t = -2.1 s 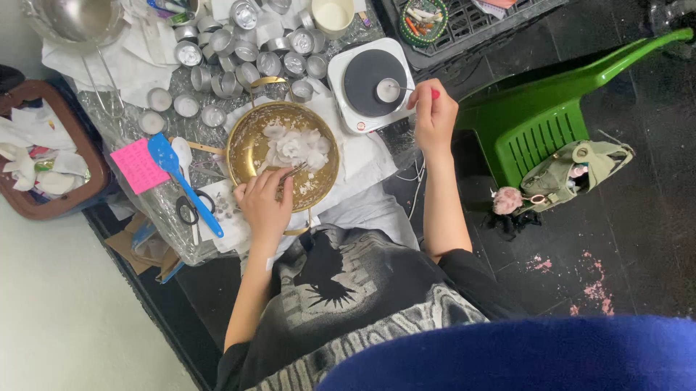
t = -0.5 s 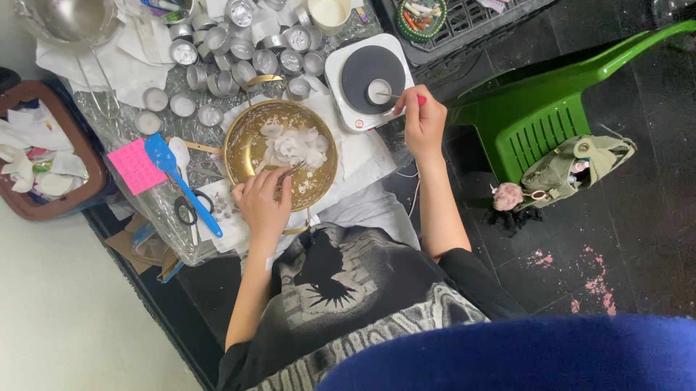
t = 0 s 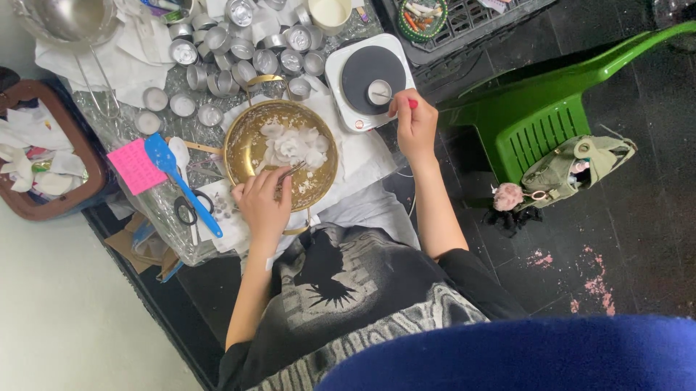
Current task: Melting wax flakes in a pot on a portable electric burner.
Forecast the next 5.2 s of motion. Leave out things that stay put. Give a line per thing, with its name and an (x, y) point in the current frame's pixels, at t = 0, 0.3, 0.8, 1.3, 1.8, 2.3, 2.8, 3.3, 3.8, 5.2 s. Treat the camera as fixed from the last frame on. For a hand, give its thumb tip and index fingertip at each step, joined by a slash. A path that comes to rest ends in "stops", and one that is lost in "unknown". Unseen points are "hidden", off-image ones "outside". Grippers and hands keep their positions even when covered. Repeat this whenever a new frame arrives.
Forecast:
thin metal pick with red handle: (397, 100) (401, 99) (402, 95) (401, 101) (405, 95) (408, 95) (401, 95) (398, 104) (420, 99) (395, 91)
right hand: (402, 95)/(394, 107) (407, 93)/(397, 104) (409, 91)/(398, 99) (409, 95)/(404, 99) (412, 90)/(406, 95) (416, 91)/(409, 93) (408, 91)/(403, 96) (403, 105)/(396, 108) (430, 95)/(417, 104) (401, 86)/(393, 100)

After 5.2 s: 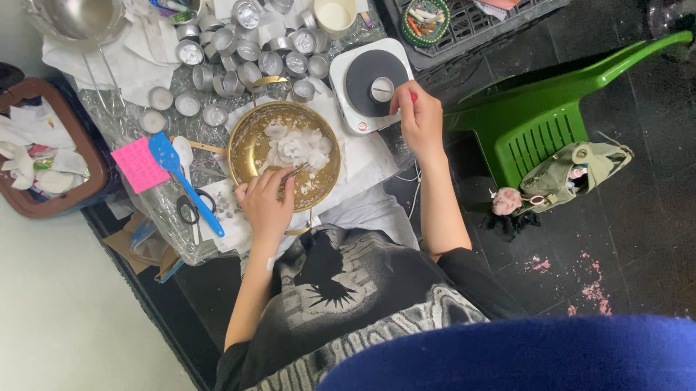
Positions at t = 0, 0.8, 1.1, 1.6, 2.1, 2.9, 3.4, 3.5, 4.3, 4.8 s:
aluminum tealight cup with white wax: (382, 89) (391, 89) (395, 86) (380, 85) (388, 88) (384, 80) (382, 78) (378, 74) (388, 145) (388, 145)
thin metal pick with red handle: (398, 93) (413, 99) (414, 98) (395, 95) (409, 95) (408, 88) (407, 83) (408, 85) (431, 129) (433, 153)
metal tweezers: (295, 171) (294, 170) (295, 170) (296, 170) (295, 170) (296, 169) (296, 171) (296, 169) (310, 180) (328, 184)
left hand: (291, 178)/(291, 170) (292, 177)/(291, 169) (292, 178)/(292, 169) (293, 178)/(292, 169) (292, 178)/(291, 169) (292, 178)/(291, 170) (292, 178)/(292, 169) (292, 177)/(292, 169) (307, 187)/(307, 178) (324, 188)/(325, 182)
right hand: (404, 88)/(395, 102) (423, 91)/(411, 109) (423, 93)/(410, 107) (401, 92)/(391, 103) (420, 92)/(414, 96) (418, 88)/(412, 87) (419, 78)/(411, 82) (420, 80)/(413, 83) (445, 137)/(437, 136) (446, 160)/(439, 160)

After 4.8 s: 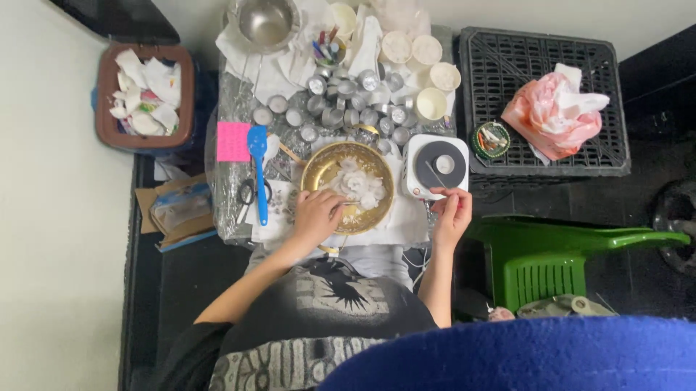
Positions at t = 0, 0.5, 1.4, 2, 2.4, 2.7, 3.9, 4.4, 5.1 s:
aluminum tealight cup with white wax: (445, 164) (445, 164) (445, 164) (445, 164) (445, 164) (445, 164) (433, 106) (442, 102) (446, 101)
thin metal pick with red handle: (444, 185) (368, 197) (381, 195) (447, 110) (428, 99) (426, 95) (431, 90) (434, 100) (438, 102)
metal tweezers: (346, 203) (354, 200) (357, 199) (319, 178) (317, 174) (318, 176) stops
left hand: (342, 207)/(344, 201) (350, 204)/(351, 197) (355, 203)/(355, 196) (318, 183)/(318, 177) (316, 180)/(316, 175) (317, 181)/(317, 176) stops
right hand: (455, 192)/(449, 192) (383, 197)/(380, 195) (394, 196)/(390, 192) (459, 106)/(449, 114) (438, 86)/(429, 97) (433, 81)/(425, 96) (433, 74)/(427, 86) (441, 86)/(432, 103) (442, 87)/(435, 106)

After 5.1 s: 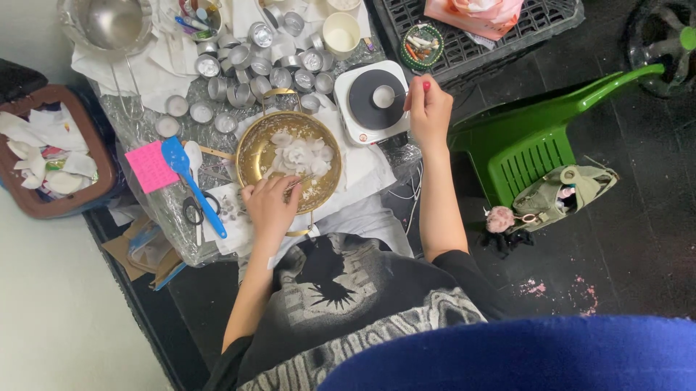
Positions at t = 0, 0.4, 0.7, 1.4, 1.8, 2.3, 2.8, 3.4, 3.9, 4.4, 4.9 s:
thin metal pick with red handle: (411, 93) (407, 86) (408, 94) (407, 93) (403, 88) (397, 93) (399, 94) (396, 95) (391, 100) (395, 105) (396, 107)
metal tweezers: (297, 180) (297, 180) (297, 182) (295, 181) (296, 182) (295, 181) (296, 182) (296, 181) (296, 177) (347, 113) (361, 105)
left hand: (299, 185)/(296, 181) (298, 184)/(296, 180) (299, 185)/(297, 181) (298, 186)/(296, 182) (298, 187)/(296, 182) (298, 186)/(296, 182) (298, 186)/(295, 182) (298, 186)/(295, 182) (294, 185)/(293, 178) (342, 121)/(344, 113) (351, 107)/(357, 101)
right hand: (414, 78)/(409, 97) (412, 71)/(409, 92) (411, 79)/(407, 100) (411, 79)/(407, 98) (408, 69)/(403, 86) (399, 80)/(394, 97) (407, 77)/(399, 95) (403, 81)/(397, 98) (398, 89)/(391, 103) (401, 97)/(392, 108) (405, 101)/(395, 115)

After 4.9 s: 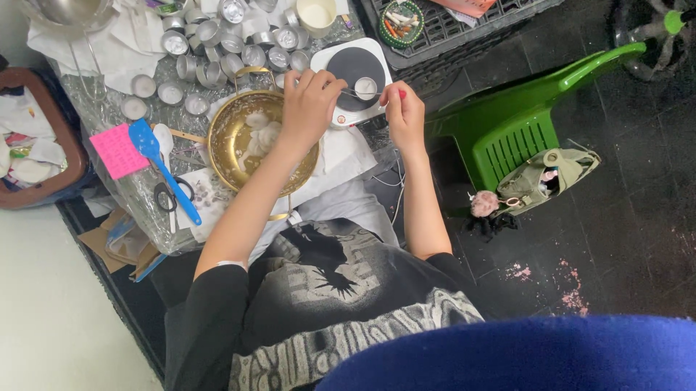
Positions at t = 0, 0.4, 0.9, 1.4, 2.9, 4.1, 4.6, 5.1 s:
aluminum tealight cup with white wax: (365, 88) (364, 90) (359, 94) (356, 98) (348, 96) stops
thin metal pick with red handle: (384, 93) (384, 95) (378, 97) (376, 98) (372, 101) (365, 125) stops
right hand: (393, 87)/(383, 101) (392, 89)/(382, 102) (386, 91)/(376, 103) (387, 92)/(375, 103) (381, 93)/(373, 106) (376, 115)/(365, 122) (372, 120)/(364, 124) (372, 123)/(364, 128)

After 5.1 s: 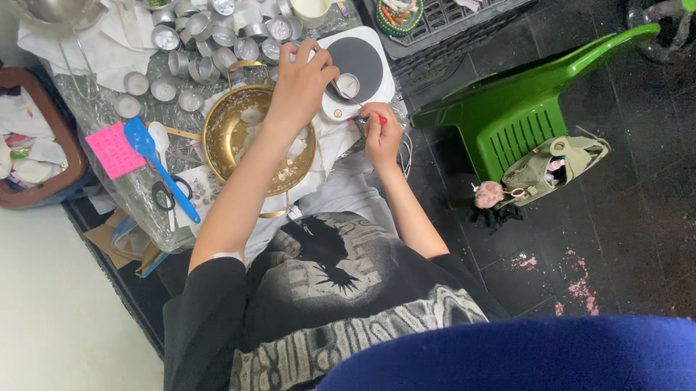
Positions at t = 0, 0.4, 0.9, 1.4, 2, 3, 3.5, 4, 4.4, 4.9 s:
thin metal pick with red handle: (365, 116) (365, 107) (367, 102) (371, 99) (369, 93) (368, 92) (370, 88) (372, 87) (369, 78) (369, 84)
left hand: (324, 80)/(332, 79) (325, 78)/(332, 78) (324, 79)/(331, 77) (325, 79)/(331, 76) (318, 75)/(326, 71) (333, 76)/(330, 71) (330, 78)/(328, 72) (328, 78)/(327, 72) (331, 80)/(330, 75) (323, 72)/(323, 66)
right hand: (373, 110)/(364, 115) (375, 111)/(364, 114) (386, 106)/(370, 106) (389, 99)/(375, 99) (381, 91)/(369, 93) (376, 86)/(370, 95) (379, 81)/(372, 90) (379, 81)/(371, 92) (374, 73)/(369, 79) (376, 76)/(370, 86)

